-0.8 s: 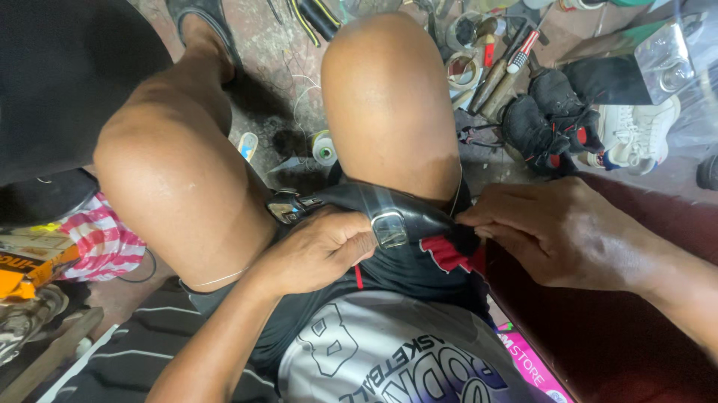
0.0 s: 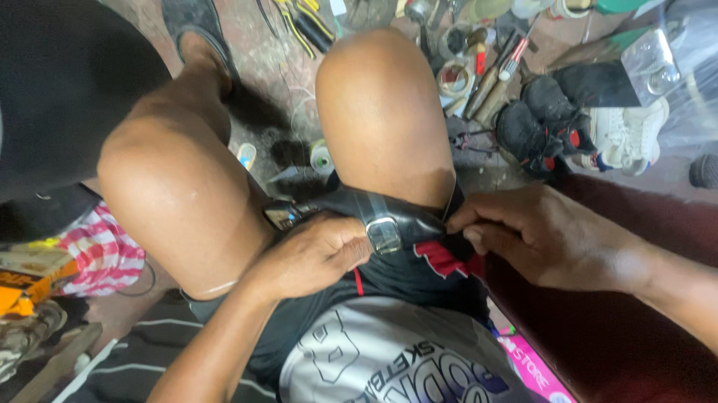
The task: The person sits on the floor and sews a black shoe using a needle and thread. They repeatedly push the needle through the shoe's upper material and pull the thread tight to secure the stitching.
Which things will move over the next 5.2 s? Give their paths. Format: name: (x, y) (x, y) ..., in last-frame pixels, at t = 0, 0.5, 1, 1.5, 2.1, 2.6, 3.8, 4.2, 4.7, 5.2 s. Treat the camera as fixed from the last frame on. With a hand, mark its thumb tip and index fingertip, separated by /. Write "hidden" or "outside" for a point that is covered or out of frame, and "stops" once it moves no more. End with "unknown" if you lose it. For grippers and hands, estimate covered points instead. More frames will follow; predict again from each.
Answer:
black leather shoe with metal buckle: (370, 221) (371, 219) (372, 223) (372, 219) (377, 221) (370, 224) (321, 246) stops
stitching awl needle with handle: hidden hidden hidden hidden hidden hidden (432, 266) (420, 267) (379, 284) (416, 288)
white sewing thread: (450, 198) (451, 199) (450, 205) (450, 204) (447, 211) (450, 203) (389, 288) (377, 277) (334, 287) (358, 314)
left hand: (370, 245)/(360, 254) (369, 244)/(360, 253) (370, 247)/(356, 254) (370, 249)/(356, 256) (368, 250)/(347, 250) (363, 252)/(358, 255) (387, 304)/(367, 288) (370, 299)/(360, 292) (302, 302)/(290, 293) (312, 330)/(303, 289)
right hand: (477, 235)/(460, 228) (474, 236)/(460, 229) (465, 242)/(453, 237) (465, 247)/(460, 233) (461, 247)/(463, 231) (449, 241)/(467, 219) (411, 309)/(463, 256) (395, 311)/(447, 258) (349, 301)/(354, 271) (386, 318)/(393, 313)

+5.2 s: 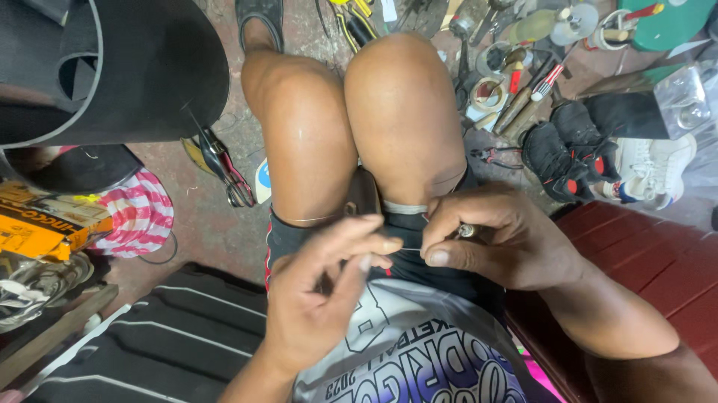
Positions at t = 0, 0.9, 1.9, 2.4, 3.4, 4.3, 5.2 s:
black leather shoe with metal buckle: (361, 197) (361, 197) (361, 197) (377, 197) (417, 195) (420, 195) (378, 203)
stitching awl needle with handle: (463, 232) hidden (413, 262) (422, 235) (500, 187) (484, 202) (449, 207)
white sewing thread: (408, 249) (397, 229) (393, 246) (367, 238) (335, 227) hidden (423, 206)
left hand: (364, 258)/(365, 217) (404, 280)/(385, 190) (395, 276)/(363, 183) (334, 251)/(319, 198) (262, 246)/(254, 274) (399, 207)/(380, 223) (374, 200)/(385, 212)
right hand: (433, 257)/(439, 254) (446, 199)/(435, 180) (425, 257)/(410, 230) (391, 244)/(387, 209) (460, 205)/(463, 179) (447, 220)/(445, 168) (455, 222)/(451, 153)

